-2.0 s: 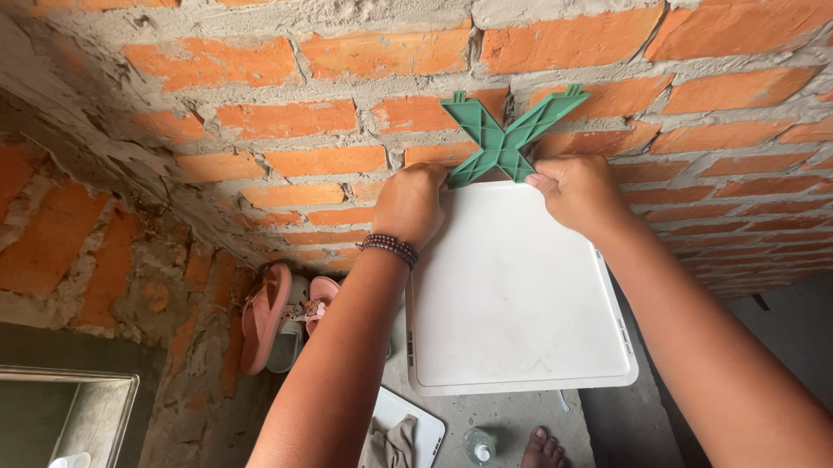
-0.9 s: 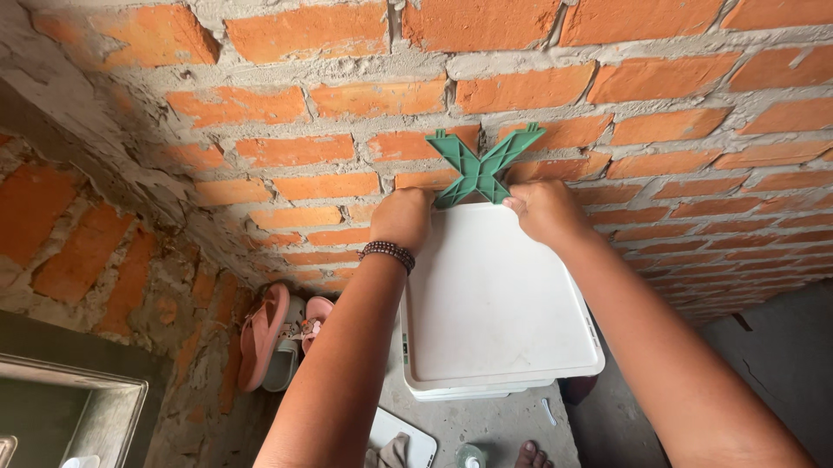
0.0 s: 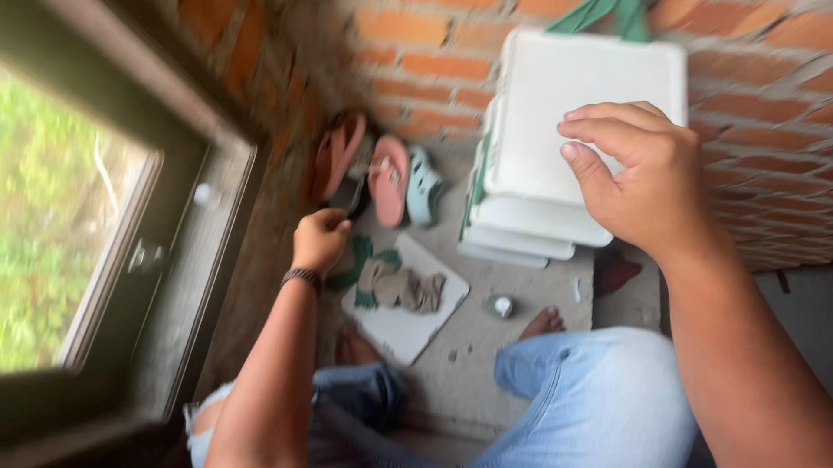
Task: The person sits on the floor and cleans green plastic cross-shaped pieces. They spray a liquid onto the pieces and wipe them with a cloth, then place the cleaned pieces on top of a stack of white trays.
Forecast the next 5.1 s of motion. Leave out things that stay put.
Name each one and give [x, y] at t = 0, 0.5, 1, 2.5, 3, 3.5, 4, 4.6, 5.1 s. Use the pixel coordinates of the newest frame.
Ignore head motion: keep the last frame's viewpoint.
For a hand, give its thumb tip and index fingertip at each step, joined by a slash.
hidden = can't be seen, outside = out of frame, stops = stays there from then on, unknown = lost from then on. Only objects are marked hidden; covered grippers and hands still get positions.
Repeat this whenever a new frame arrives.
green plastic cross piece: [375, 276] [375, 276] [375, 276] [350, 281] [299, 288] outside outside [288, 454] [247, 440]
beige cloth: [402, 286] [402, 286] [396, 300] [409, 306] [394, 368] outside outside outside outside
clear spray bottle: [500, 307] [500, 307] [500, 307] [500, 307] [500, 307] hidden hidden hidden [498, 326]
left hand: [346, 224]/[342, 215] [387, 283]/[389, 262] [400, 306]/[400, 302] [367, 302]/[343, 282] [352, 249]/[349, 233] [220, 336]/[271, 341] [378, 365]/[423, 367] [293, 329]/[353, 316] [267, 326]/[335, 309]
right hand: [573, 148]/[570, 139] [460, 279]/[464, 272] [474, 329]/[479, 320] [447, 317]/[434, 294] [447, 292]/[437, 261] [484, 346]/[472, 300] [482, 362]/[413, 315] [516, 356]/[532, 323] [479, 339]/[498, 317]

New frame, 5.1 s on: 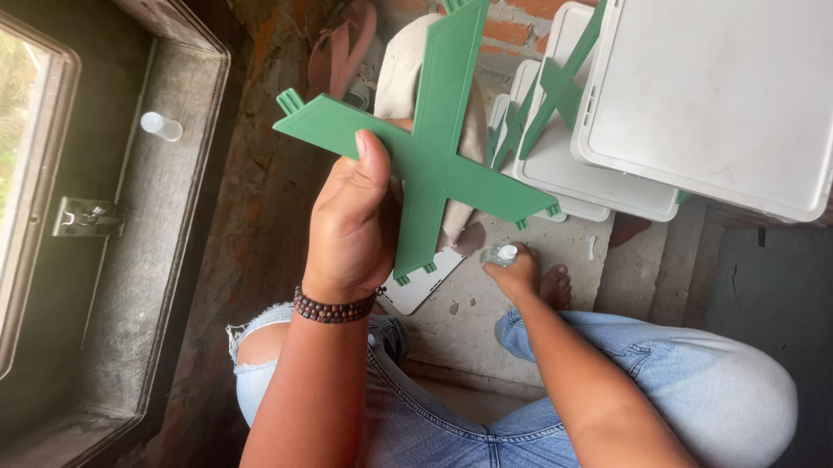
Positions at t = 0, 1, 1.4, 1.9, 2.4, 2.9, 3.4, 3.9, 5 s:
green plastic cross piece: [431, 164] [407, 165] [443, 167] [466, 195] [471, 207] [476, 213] [479, 227] [477, 228] [444, 197]
beige cloth: [423, 117] [389, 116] [427, 111] [456, 149] [470, 165] [474, 167] [482, 191] [479, 189] [443, 167]
clear spray bottle: [501, 256] [553, 271] [560, 263] [540, 247] [536, 259] [552, 248] [580, 225] [547, 246] [553, 275]
left hand: [360, 133]/[430, 136] [345, 140]/[426, 162] [371, 136]/[454, 155] [407, 152]/[482, 177] [422, 155]/[488, 176] [427, 160]/[491, 181] [434, 166]/[497, 186] [404, 159]/[484, 177] [366, 134]/[453, 140]
right hand: [485, 263]/[506, 245] [632, 281]/[519, 200] [539, 291]/[577, 182] [520, 259]/[509, 191] [522, 279]/[498, 208] [533, 267]/[520, 192] [558, 245]/[561, 159] [534, 261]/[510, 184] [540, 297]/[507, 223]

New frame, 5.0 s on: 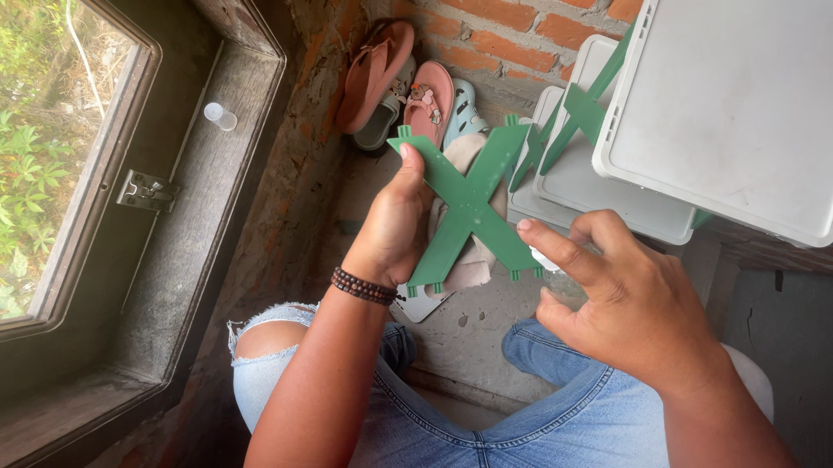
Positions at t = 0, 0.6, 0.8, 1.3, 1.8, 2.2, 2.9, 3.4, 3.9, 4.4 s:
green plastic cross piece: [467, 203] [450, 186] [460, 193] [459, 191] [424, 159] [443, 179] [459, 195] [448, 218] [442, 205] [462, 211]
beige cloth: [469, 175] [450, 170] [448, 155] [446, 157] [444, 159] [451, 171] [473, 182] [495, 216] [605, 219] [470, 240]
clear spray bottle: [564, 282] [558, 286] [518, 300] [517, 310] [570, 288] [517, 254] hidden hidden hidden hidden
left hand: [404, 141]/[479, 153] [377, 136]/[444, 137] [390, 143]/[462, 143] [388, 143]/[465, 143] [327, 128]/[400, 109] [355, 134]/[421, 117] [379, 141]/[439, 138] [374, 163]/[451, 170] [377, 166]/[456, 178] [412, 173]/[476, 191]
right hand: [552, 298]/[527, 227] [537, 302]/[525, 231] [507, 314]/[483, 249] [507, 324]/[475, 256] [547, 294]/[545, 251] [499, 262]/[523, 241] [524, 229]/[536, 225] [502, 204]/[482, 196] [625, 233]/[651, 198] [456, 272]/[446, 244]

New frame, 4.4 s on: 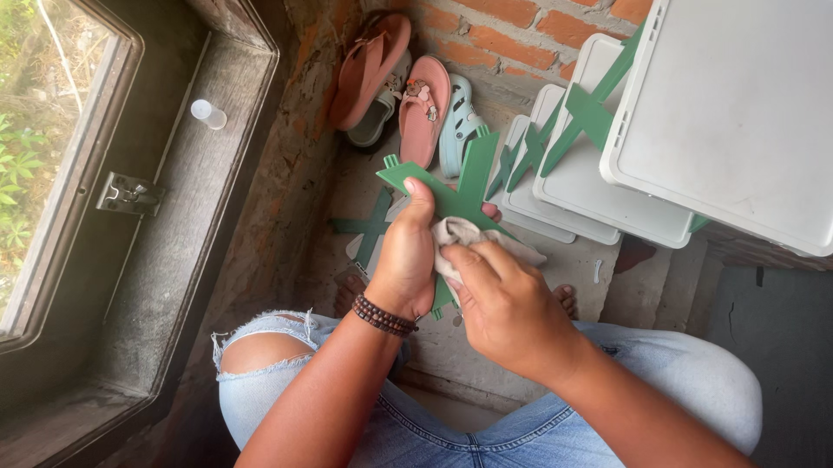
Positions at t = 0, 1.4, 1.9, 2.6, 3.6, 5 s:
green plastic cross piece: [459, 216] [496, 236] [468, 214] [481, 228] [483, 221] [472, 208]
beige cloth: [469, 247] [542, 195] [467, 254] [486, 239] [557, 275] [534, 229]
left hand: [409, 177]/[474, 194] [462, 203]/[512, 203] [401, 179]/[479, 175] [436, 194]/[506, 178] [404, 184]/[492, 163] [375, 180]/[464, 141]
right hand: [455, 280]/[444, 251] [539, 202]/[540, 158] [467, 285]/[459, 237] [486, 262]/[475, 217] [540, 268]/[531, 222] [531, 257]/[535, 203]

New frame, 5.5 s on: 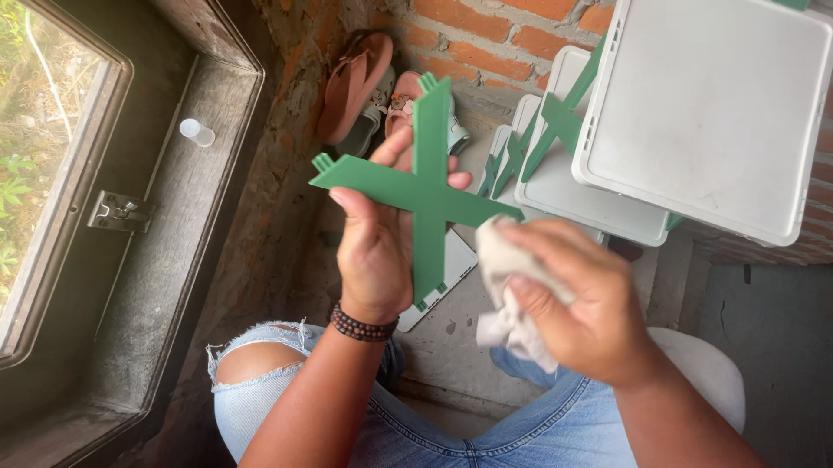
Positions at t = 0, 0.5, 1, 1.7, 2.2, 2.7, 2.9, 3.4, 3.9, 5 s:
green plastic cross piece: [429, 196] [452, 207] [493, 240] [493, 248] [490, 254] [472, 245] [469, 243] [477, 241] [416, 215] [483, 261]
beige cloth: [515, 286] [526, 295] [523, 202] [525, 247] [548, 195] [498, 255] [517, 294] [501, 280] [549, 328] [541, 263]
left hand: [329, 185]/[411, 129] [432, 209]/[443, 149] [480, 259]/[505, 217] [479, 244]/[482, 203] [480, 252]/[491, 219] [476, 249]/[473, 228] [470, 251]/[466, 225] [495, 255]/[452, 214] [417, 200]/[389, 162] [511, 264]/[507, 204]
right hand: [510, 281]/[499, 231] [522, 292]/[510, 238] [517, 234]/[513, 197] [526, 237]/[538, 199] [551, 223]/[551, 190] [500, 272]/[488, 250] [516, 299]/[495, 278] [499, 298]/[487, 264] [545, 315]/[508, 309] [559, 217]/[539, 183]

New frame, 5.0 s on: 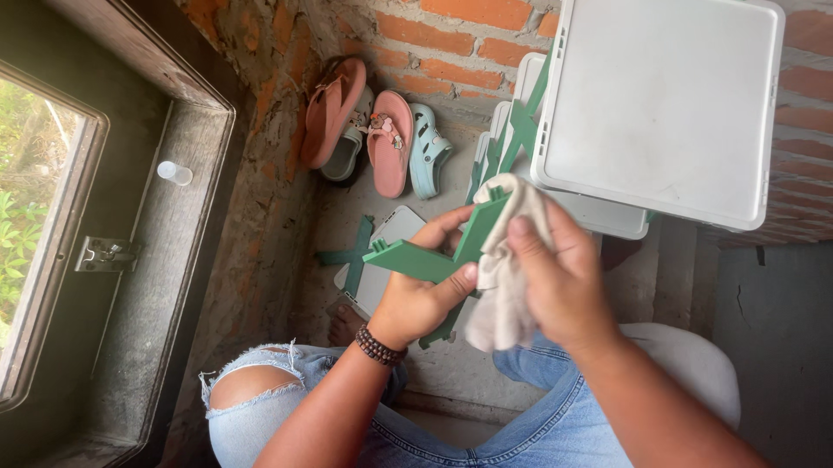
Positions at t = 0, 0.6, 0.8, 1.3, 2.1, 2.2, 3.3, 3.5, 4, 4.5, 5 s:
green plastic cross piece: [456, 269] [429, 264] [427, 261] [427, 265] [371, 235] [379, 238] [374, 239] [389, 249] [372, 249] [379, 242] [358, 229]
beige cloth: [508, 266] [475, 274] [520, 250] [477, 280] [449, 292] [440, 287] [479, 265] [429, 259] [441, 300] [439, 299] [497, 275]
left hand: [481, 270]/[475, 212] [441, 242]/[453, 205] [422, 230]/[452, 207] [411, 241]/[454, 215] [317, 210]/[374, 177] [325, 213]/[382, 180] [343, 214]/[370, 192] [352, 223]/[379, 191] [333, 220]/[361, 182] [341, 215]/[366, 177] [335, 196]/[344, 181]
right hand: [518, 221]/[499, 190] [477, 283]/[455, 256] [532, 260]/[503, 237] [477, 294]/[460, 265] [452, 288]/[438, 257] [433, 294]/[438, 261] [476, 286]/[499, 257] [457, 284]/[426, 252] [462, 311]/[423, 280] [448, 307]/[428, 261] [509, 276]/[478, 235]

